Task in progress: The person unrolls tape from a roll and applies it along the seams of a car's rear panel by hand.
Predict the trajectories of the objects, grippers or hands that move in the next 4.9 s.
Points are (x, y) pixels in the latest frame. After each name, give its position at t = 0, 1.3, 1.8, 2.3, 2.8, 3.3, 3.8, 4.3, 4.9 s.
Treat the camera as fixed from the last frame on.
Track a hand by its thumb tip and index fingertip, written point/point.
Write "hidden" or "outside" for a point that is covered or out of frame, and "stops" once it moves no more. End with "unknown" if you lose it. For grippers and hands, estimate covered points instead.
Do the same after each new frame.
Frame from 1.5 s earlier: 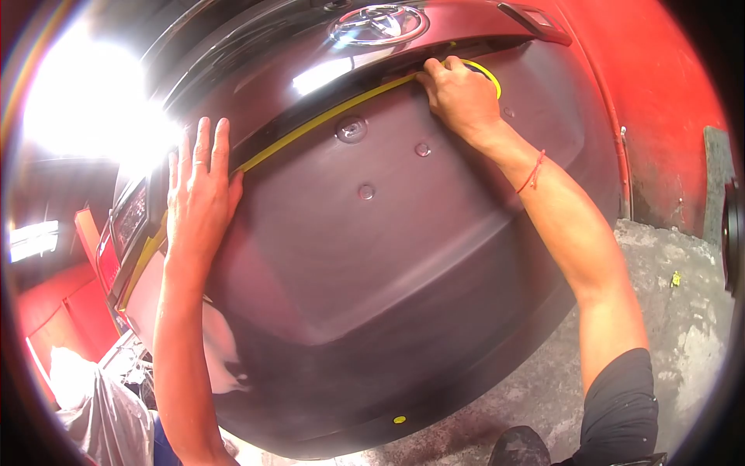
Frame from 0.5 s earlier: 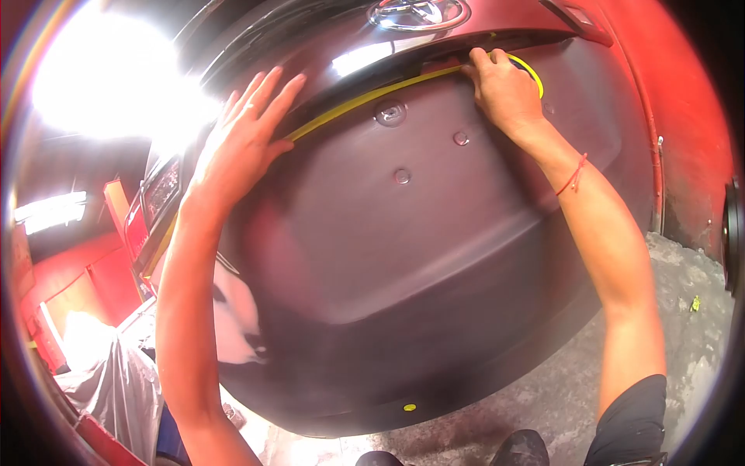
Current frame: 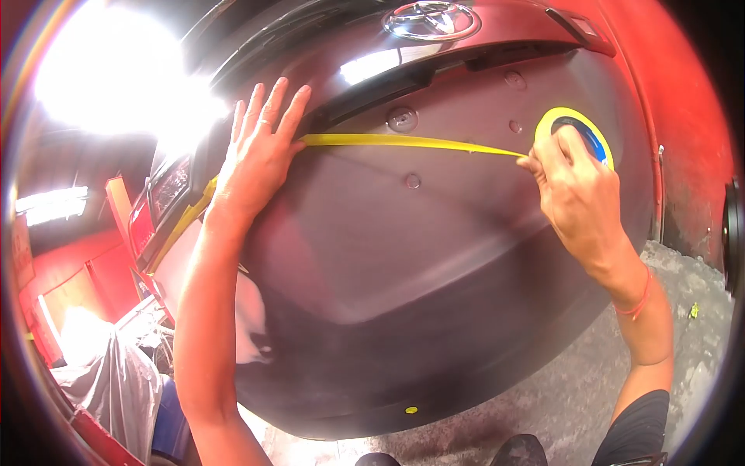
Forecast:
yellow masking tape roll: (574, 146) (524, 88) (523, 90) (522, 87) (521, 87) (522, 88) (517, 83) (519, 88) (521, 91)
left hand: (296, 140)/(307, 88) (316, 121)/(393, 64) (365, 103)/(400, 36) (378, 98)/(392, 35) (410, 82)/(398, 19) (332, 120)/(353, 58) (256, 168)/(251, 98) (281, 130)/(313, 78) (255, 161)/(268, 97)
right hand: (524, 151)/(543, 155) (475, 74)/(491, 70) (485, 79)/(491, 74) (475, 76)/(486, 71) (467, 76)/(485, 76) (469, 77)/(487, 74) (469, 75)/(492, 73) (470, 74)/(492, 71) (473, 80)/(493, 75)

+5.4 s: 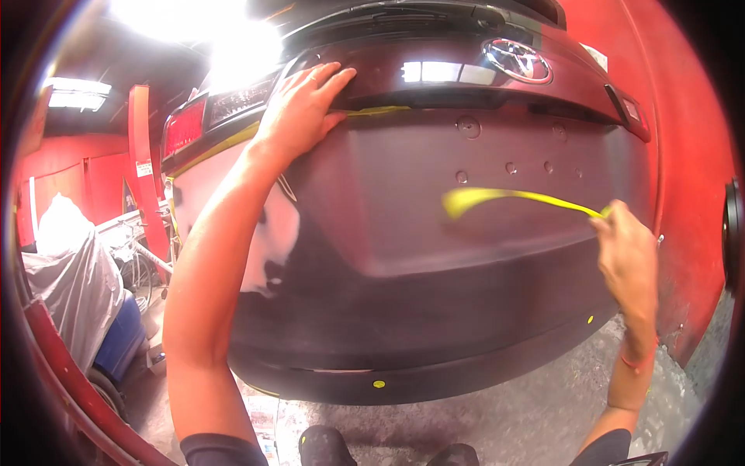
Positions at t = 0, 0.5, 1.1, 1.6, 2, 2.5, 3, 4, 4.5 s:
yellow masking tape roll: (613, 224) (553, 352) outside (420, 457) (382, 442) hidden hidden hidden hidden
left hand: (336, 112)/(353, 70) (382, 110)/(412, 100) (441, 221)/(451, 215) (434, 209)/(444, 201) (391, 112)/(403, 103) (342, 118)/(357, 74) (338, 115)/(354, 73) (344, 111)/(350, 74) (343, 111)/(350, 75)
right hand: (599, 216)/(613, 224) (555, 373)/(556, 371) outside (415, 448)/(403, 442) (391, 441)/(383, 432) (394, 420)/(390, 411) (398, 357)/(393, 344) (392, 119)/(407, 118) (391, 113)/(408, 115)

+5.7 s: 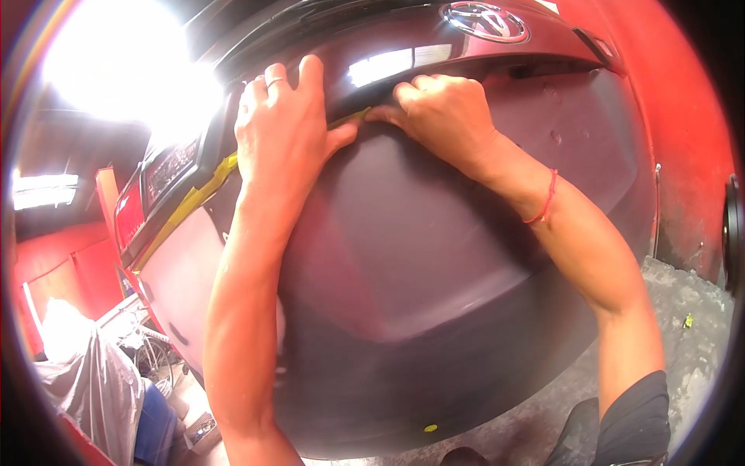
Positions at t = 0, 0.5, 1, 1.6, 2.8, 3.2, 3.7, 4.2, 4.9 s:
yellow masking tape roll: hidden hidden hidden outside (501, 444) (601, 228) (561, 97) (546, 92) (545, 101)
left hand: (337, 119)/(304, 64) (259, 359)/(232, 334) outside/(429, 465) outside outside (344, 287)/(343, 262) (393, 127)/(388, 116) (359, 114)/(339, 75) (367, 117)/(354, 110)
right hand: (384, 118)/(418, 110) (477, 295)/(492, 288) outside outside (507, 460)/(494, 447) (583, 280)/(591, 248) (539, 110)/(530, 79) (507, 86)/(516, 89) (505, 85)/(511, 89)

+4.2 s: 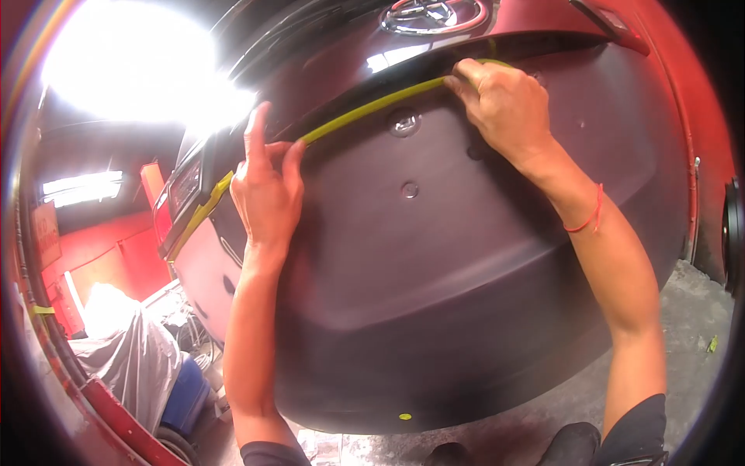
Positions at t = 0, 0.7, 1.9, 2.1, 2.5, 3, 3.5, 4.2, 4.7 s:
yellow masking tape roll: (503, 79) (511, 89) (510, 87) (511, 87) (511, 87) (510, 87) (517, 91) (514, 89) (535, 108)
left hand: (296, 143)/(275, 115) (313, 140)/(298, 138) (316, 139)/(308, 140) (315, 136)/(303, 145) (307, 139)/(297, 138) (333, 121)/(326, 67) (333, 120)/(335, 72) (414, 83)/(409, 23) (406, 88)/(404, 27)
right hand: (451, 81)/(466, 83) (459, 79)/(470, 82) (469, 93)/(465, 85) (473, 94)/(465, 84) (475, 92)/(470, 87) (454, 81)/(468, 81) (480, 90)/(481, 89) (468, 87)/(470, 84) (537, 155)/(526, 105)

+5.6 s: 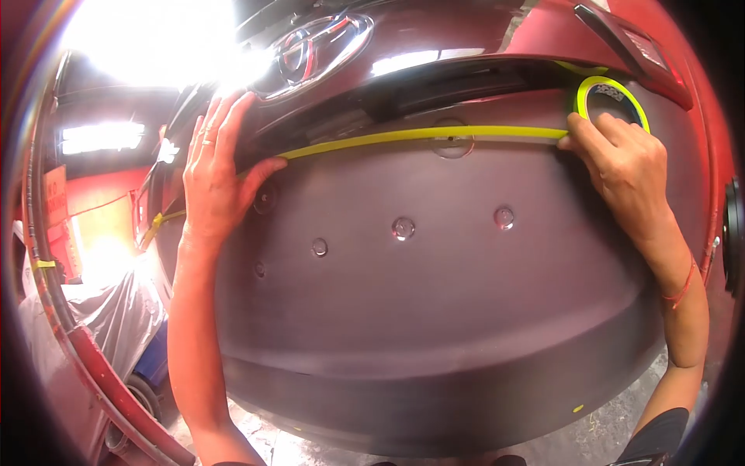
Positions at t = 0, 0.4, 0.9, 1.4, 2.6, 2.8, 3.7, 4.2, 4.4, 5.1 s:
yellow masking tape roll: (611, 114) (609, 114) (613, 117) (614, 119) (613, 117) (613, 115) (611, 116) (615, 161) (667, 146) (669, 134)
left hand: (269, 158)/(247, 93) (276, 159)/(251, 97) (299, 140)/(260, 72) (390, 108)/(394, 31) (524, 59)/(525, 16) (534, 55)/(528, 13) (534, 59)/(529, 19) (520, 76)/(536, 19) stops
right hand: (567, 138)/(579, 132) (551, 106)/(572, 108) (549, 97)/(571, 101) (554, 96)/(572, 102) (553, 96)/(568, 101) (555, 96)/(568, 97) (554, 101)/(570, 95) (594, 202)/(590, 164) (643, 151)/(634, 113) (597, 105)/(627, 113)

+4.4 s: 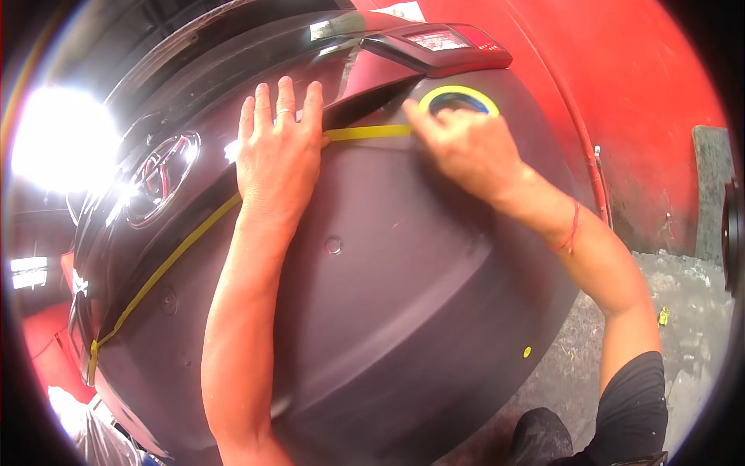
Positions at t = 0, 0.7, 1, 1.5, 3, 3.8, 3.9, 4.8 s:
yellow masking tape roll: (458, 116) (464, 104) (458, 102) (455, 100) (456, 132) (464, 107) (462, 104) (460, 102)
left hand: (313, 134)/(312, 82) (315, 131)/(311, 80) (319, 131)/(308, 82) (321, 130)/(310, 81) (360, 107)/(355, 62) (362, 106)/(353, 62) (359, 106)/(353, 63) (356, 112)/(356, 65)
right hand: (436, 134)/(417, 109) (388, 119)/(418, 110) (390, 115)/(413, 111) (399, 110)/(402, 109) (421, 140)/(425, 125) (402, 105)/(402, 99) (401, 100)/(401, 96) (400, 98)/(401, 94)

